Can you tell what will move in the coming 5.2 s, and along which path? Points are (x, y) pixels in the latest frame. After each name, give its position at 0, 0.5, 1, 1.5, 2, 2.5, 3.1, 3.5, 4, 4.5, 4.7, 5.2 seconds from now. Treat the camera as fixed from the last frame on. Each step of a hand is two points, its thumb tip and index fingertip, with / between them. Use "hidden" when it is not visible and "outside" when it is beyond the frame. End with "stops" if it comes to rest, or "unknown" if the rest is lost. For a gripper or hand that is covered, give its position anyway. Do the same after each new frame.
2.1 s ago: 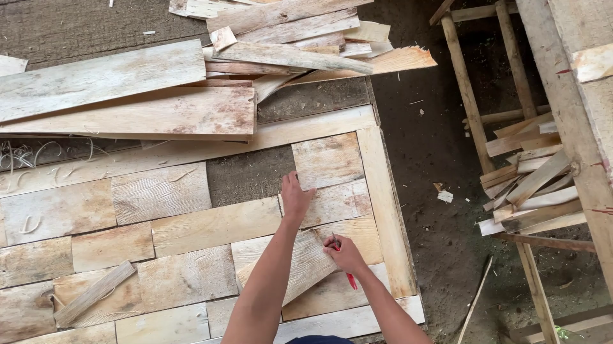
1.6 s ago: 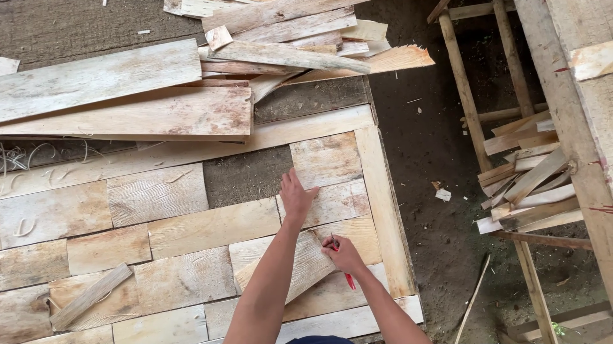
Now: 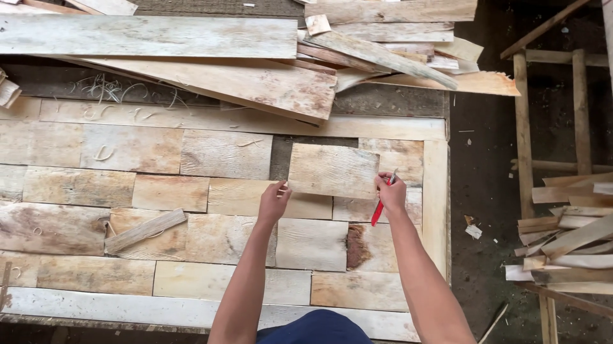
rectangular pale veneer piece: (333, 171) (319, 160) (318, 159) stops
red utility knife: (383, 201) (372, 184) (374, 182) (372, 181) (373, 180) (371, 182) (372, 184) (371, 183) (350, 187) (288, 162) (286, 163) (282, 161)
left hand: (290, 191)/(285, 181) (283, 185)/(275, 173) (282, 185)/(275, 173) (280, 184)/(274, 173) (279, 184)/(273, 172) (277, 184)/(274, 173) (276, 184)/(275, 172) (273, 184)/(271, 174) (204, 167)/(177, 160) (196, 172)/(185, 158) stops
right hand: (377, 178)/(379, 175) (360, 165)/(363, 163) (358, 164)/(361, 161) (356, 165)/(357, 159) (357, 166)/(358, 160) (356, 165)/(358, 161) (357, 166)/(359, 161) (355, 166)/(359, 162) (341, 161)/(345, 162) (274, 162)/(277, 162) (273, 162)/(276, 162) (268, 161)/(271, 161)

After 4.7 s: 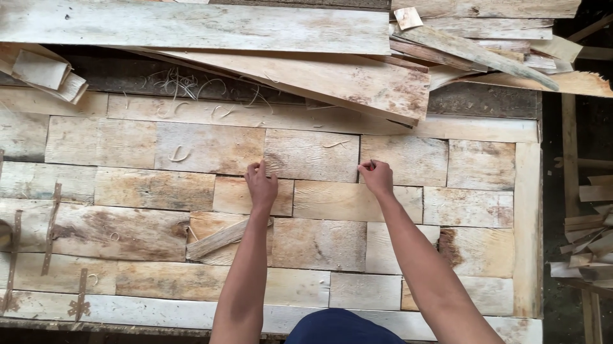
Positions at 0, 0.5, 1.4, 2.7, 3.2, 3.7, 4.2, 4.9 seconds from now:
red utility knife: (373, 167) (372, 165) hidden (343, 160) (337, 250) (327, 329) (355, 318) (316, 278)
narrow wood strip: (225, 237) (225, 237) (230, 236) (231, 236) (271, 264) (301, 294) (329, 287) (297, 257)
thin curved wood shaving: (335, 145) (335, 145) (335, 146) (326, 151) (233, 241) stops
left hand: (273, 177)/(264, 161) (273, 179)/(265, 161) (251, 235)/(244, 217) (250, 237)/(245, 221) (263, 251)/(274, 248) (299, 291)/(302, 280) (315, 304)/(309, 290) outside
right hand: (359, 167)/(360, 166) (356, 166)/(357, 165) (338, 149)/(342, 146) (323, 163)/(325, 158) (321, 232)/(321, 225) (312, 314)/(314, 307) (335, 310)/(339, 300) (295, 278)/(302, 264)

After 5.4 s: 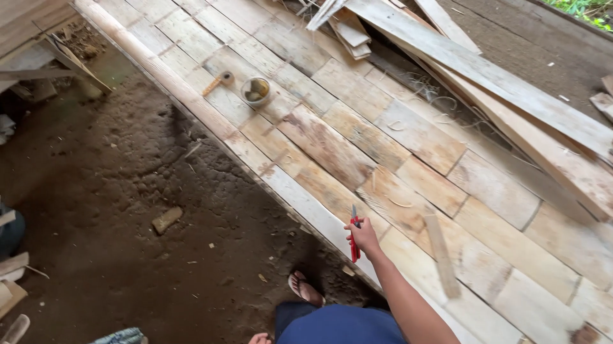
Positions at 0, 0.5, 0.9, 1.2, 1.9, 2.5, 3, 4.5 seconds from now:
red utility knife: (354, 235) (318, 173) (334, 134) (336, 126) (333, 111) (341, 127) (358, 161) (345, 146)
plastic cup with sponge: (256, 92) (256, 92) (256, 92) (256, 92) (256, 92) (258, 78) (262, 77) (252, 76)
brown tape roll: (227, 77) (227, 77) (227, 77) (227, 77) (227, 77) (227, 77) (227, 77) (245, 52)
left hand: (260, 328)/(265, 327) (222, 289)/(228, 289) (209, 263)/(214, 263) (196, 199)/(201, 202) (235, 97)/(240, 94) (256, 86)/(261, 56) (255, 89)/(267, 58) (248, 58)/(249, 38)
right hand: (346, 227)/(355, 224) (320, 176)/(327, 168) (343, 148)/(348, 145) (327, 135)/(335, 128) (331, 132)/(330, 131) (343, 152)/(351, 150) (366, 180)/(375, 182) (272, 86)/(272, 88)

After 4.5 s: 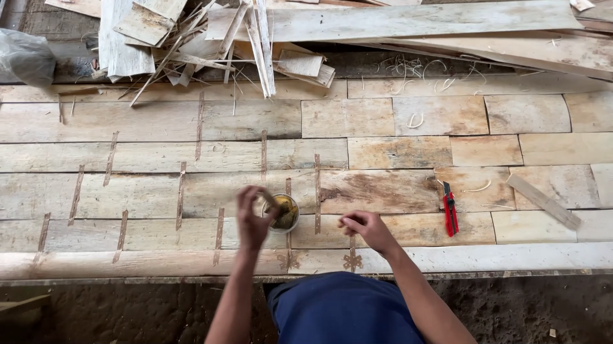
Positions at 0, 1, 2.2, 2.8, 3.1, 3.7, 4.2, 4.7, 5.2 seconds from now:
brown tape roll: (262, 201) (342, 219) (326, 227) (329, 228) (328, 226) (329, 230) (333, 235) hidden hidden
left hand: (276, 206)/(264, 188) (360, 237)/(352, 209) (343, 228)/(332, 210) (345, 231)/(342, 216) (340, 229)/(338, 215) (341, 232)/(339, 218) (337, 227)/(333, 220) (282, 214)/(273, 217) (270, 226)/(270, 227)
right hand: (344, 220)/(339, 218) (351, 219)/(343, 222) (343, 224)/(345, 220) (344, 227)/(343, 224) (343, 230)/(342, 228) (343, 233)/(341, 230) (342, 231)/(342, 236) (359, 213)/(358, 209) (368, 207)/(370, 204)

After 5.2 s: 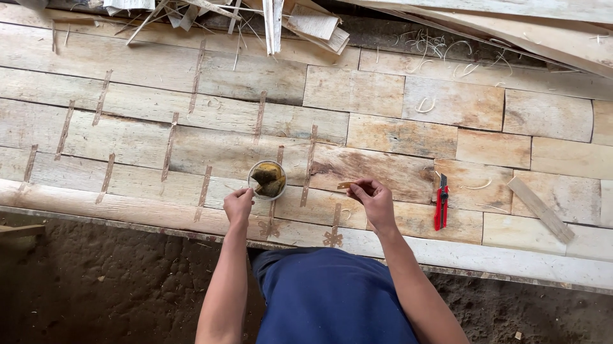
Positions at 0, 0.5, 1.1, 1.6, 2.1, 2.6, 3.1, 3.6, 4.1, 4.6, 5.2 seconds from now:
plastic cup with sponge: (267, 180) (319, 167) (344, 167) stops
short piece of brown tape: (347, 185) (366, 180) (347, 170) (345, 170) (346, 171) (346, 170) (348, 171) (349, 170) (371, 111) (363, 56) (359, 57)
left hand: (253, 191)/(253, 191) (300, 174)/(300, 174) (298, 175)/(296, 181) (282, 188)/(282, 195) (282, 191)/(283, 196) (282, 191)/(283, 196) (282, 191)/(282, 197) (285, 182)/(283, 188) (294, 130)/(289, 121) (301, 121)/(297, 113) (303, 127)/(298, 117)
right hand: (352, 185)/(354, 182) (374, 181)/(375, 178) (352, 170)/(355, 169) (338, 188)/(344, 172) (335, 190)/(341, 173) (341, 187)/(348, 171) (353, 177)/(357, 172) (355, 173)/(357, 175) (378, 113)/(378, 114) (369, 57)/(369, 61) (367, 57)/(365, 59)

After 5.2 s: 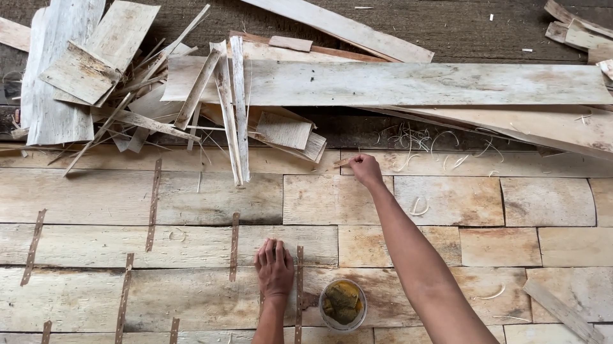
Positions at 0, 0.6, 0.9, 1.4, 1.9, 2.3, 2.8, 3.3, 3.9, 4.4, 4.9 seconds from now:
right hand: (351, 163)/(349, 165) (345, 163)/(348, 166) (345, 163)/(347, 166) (343, 162)/(349, 166) (341, 162)/(349, 166) (342, 162)/(355, 163) (342, 175)/(342, 158) (331, 181)/(338, 161) (325, 184)/(338, 160) (325, 184)/(333, 162) (325, 183)/(343, 160)

